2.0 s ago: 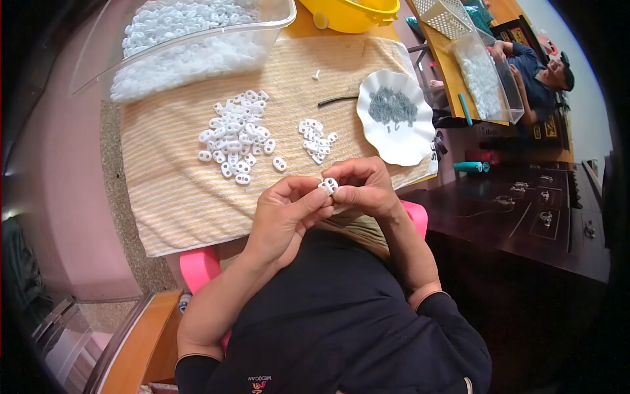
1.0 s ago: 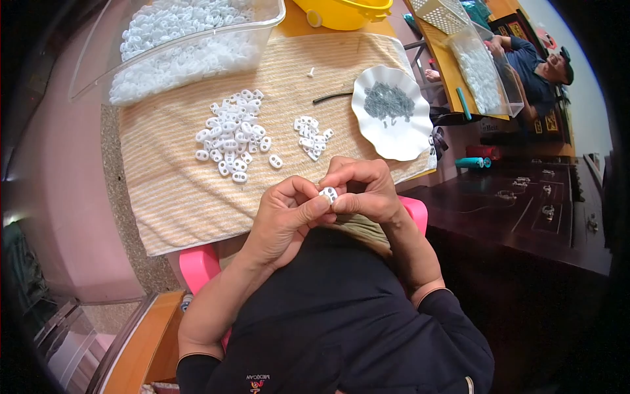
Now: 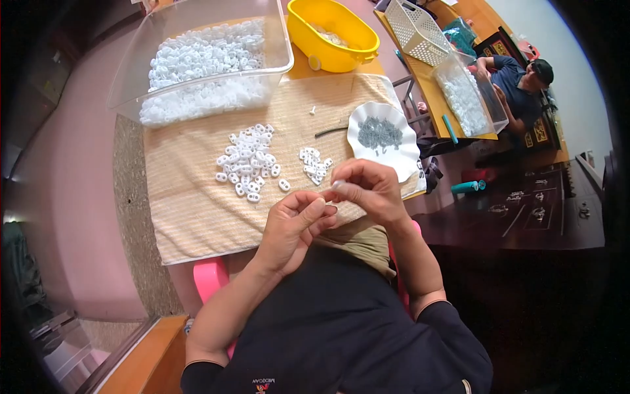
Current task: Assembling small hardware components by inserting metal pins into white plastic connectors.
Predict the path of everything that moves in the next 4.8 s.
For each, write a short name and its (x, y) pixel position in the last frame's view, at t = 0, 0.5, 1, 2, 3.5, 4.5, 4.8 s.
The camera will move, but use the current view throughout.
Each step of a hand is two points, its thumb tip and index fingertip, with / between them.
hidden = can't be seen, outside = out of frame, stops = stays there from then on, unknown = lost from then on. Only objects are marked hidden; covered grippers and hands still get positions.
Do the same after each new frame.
white oval two-hole connector: (338, 184) (379, 38) hidden hidden hidden hidden hidden
left hand: (319, 202)/(321, 198) (323, 207)/(323, 202) (333, 214)/(333, 205) (351, 239)/(353, 232) (345, 228)/(346, 222) (316, 200)/(317, 200) (316, 201)/(317, 201)
right hand: (339, 188)/(338, 182) (380, 37)/(382, 30) (353, 82)/(352, 75) (296, 169)/(291, 161) (321, 159)/(322, 152) (330, 206)/(327, 201) (389, 157)/(388, 149)

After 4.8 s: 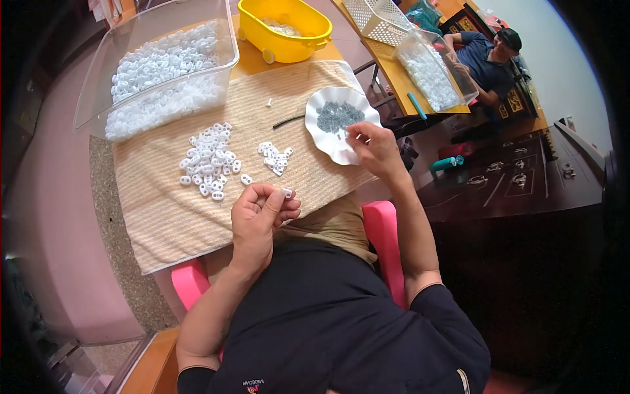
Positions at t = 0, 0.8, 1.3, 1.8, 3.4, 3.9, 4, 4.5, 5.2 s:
small metal spring pin: hidden hidden hidden (341, 142) (295, 187) (292, 188) (292, 188) (292, 189) hidden
left hand: (278, 191)/(279, 191) (286, 195)/(285, 189) (283, 194)/(282, 183) (284, 194)/(284, 186) (288, 198)/(291, 187) (283, 196)/(281, 187) stops
right hand: (352, 139)/(350, 131) (353, 134)/(350, 128) (354, 139)/(355, 135) (343, 146)/(343, 143) (299, 185)/(296, 184) (298, 188)/(293, 185) (298, 188)/(293, 186) (298, 190)/(294, 188) (296, 191)/(295, 192)

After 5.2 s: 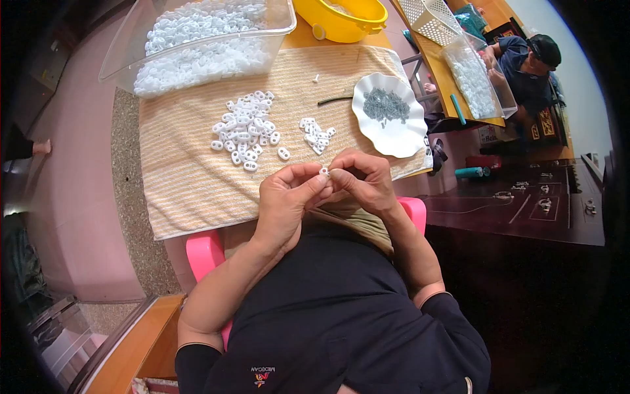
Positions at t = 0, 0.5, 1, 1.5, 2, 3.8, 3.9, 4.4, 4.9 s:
white oval two-hole connector shell: (283, 154) (283, 154) (283, 154) (283, 154) (283, 154) (283, 154) (283, 154) (288, 156) (318, 147)
small white plastic insert: (324, 172) (323, 173) (324, 171) (325, 172) (325, 174) (351, 198) (350, 198) (347, 194) (334, 183)
small metal spring pin: hidden hidden hidden hidden hidden (359, 195) (359, 197) (353, 191) (342, 180)
left hand: (322, 176)/(320, 168) (322, 177)/(320, 170) (323, 176)/(321, 168) (324, 179)/(322, 170) (324, 179)/(323, 171) (343, 204)/(341, 191) (347, 208)/(344, 195) (348, 206)/(347, 191) (332, 191)/(330, 182)
right hand: (335, 173)/(333, 174) (331, 174)/(330, 177) (333, 170)/(331, 174) (333, 170)/(330, 177) (335, 170)/(330, 177) (310, 158)/(307, 151) (302, 159)/(299, 150) (295, 160)/(296, 151) (320, 155)/(317, 146)

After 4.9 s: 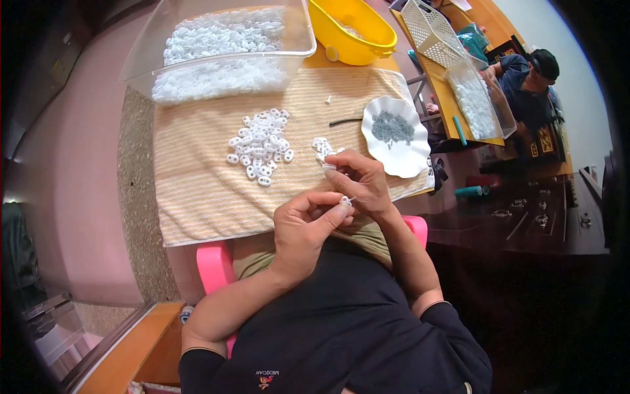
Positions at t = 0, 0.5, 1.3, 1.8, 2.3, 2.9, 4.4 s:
white oval two-hole connector shell: (330, 166) (339, 169) (343, 181) (345, 181) (347, 182) (344, 186) (342, 192)
small white plastic insert: (345, 201) (334, 191) (331, 189) (331, 190) (332, 191) stops
small metal spring pin: (352, 198) (341, 188) (338, 187) (338, 188) (338, 190) (339, 193) hidden
left hand: (343, 208)/(341, 199) (331, 198)/(330, 188) stops
right hand: (331, 174)/(328, 165) (338, 174)/(334, 162) (354, 188)/(347, 175) (355, 189)/(347, 175) (348, 189)/(341, 174) (348, 194)/(340, 178) (347, 199)/(335, 184)

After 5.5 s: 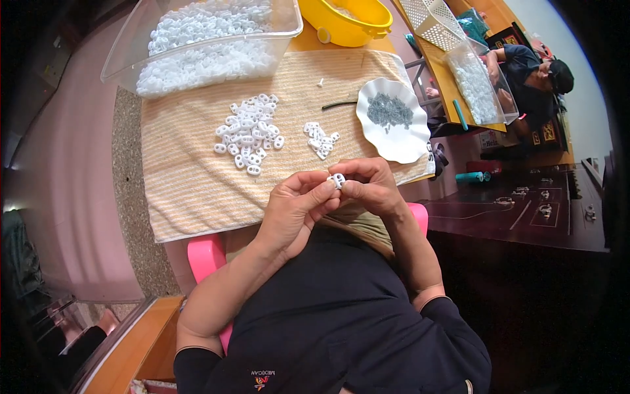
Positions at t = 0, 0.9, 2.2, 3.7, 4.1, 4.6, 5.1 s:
small white plastic insert: hidden hidden hidden (307, 128) (307, 128) (308, 139) (309, 154)
left hand: (326, 184)/(327, 176) (336, 193)/(331, 194) (327, 181)/(327, 181) (329, 181)/(327, 183) (328, 183)/(326, 183) (325, 181)/(324, 180) (305, 167)/(305, 162)
right hand: (345, 185)/(331, 169) (345, 200)/(333, 184) (347, 71)/(342, 59) (324, 139)/(324, 132) (327, 136)/(326, 134) (312, 128)/(313, 124) (319, 150)/(321, 147)

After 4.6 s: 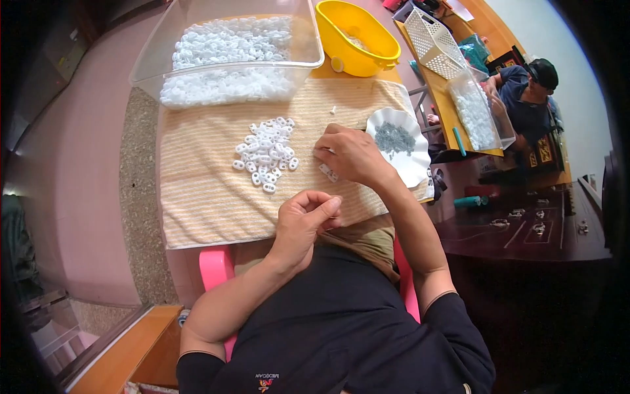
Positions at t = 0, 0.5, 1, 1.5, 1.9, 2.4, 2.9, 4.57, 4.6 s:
small white plastic insert: (319, 163) (321, 176) (331, 192) (333, 195) (334, 197) (334, 198) hidden hidden hidden
left hand: (334, 201)/(333, 201) (317, 188)/(317, 184) (324, 193)/(324, 192) (327, 198)/(326, 190) (329, 201)/(329, 193) (330, 203)/(329, 196) unknown
right hand: (323, 153)/(324, 149) (330, 173)/(332, 170) (338, 189)/(335, 189) (402, 153)/(403, 148) (398, 153)/(396, 147) (398, 154)/(394, 150) (397, 150)/(394, 147) (397, 160)/(398, 155) (397, 160)/(398, 156)

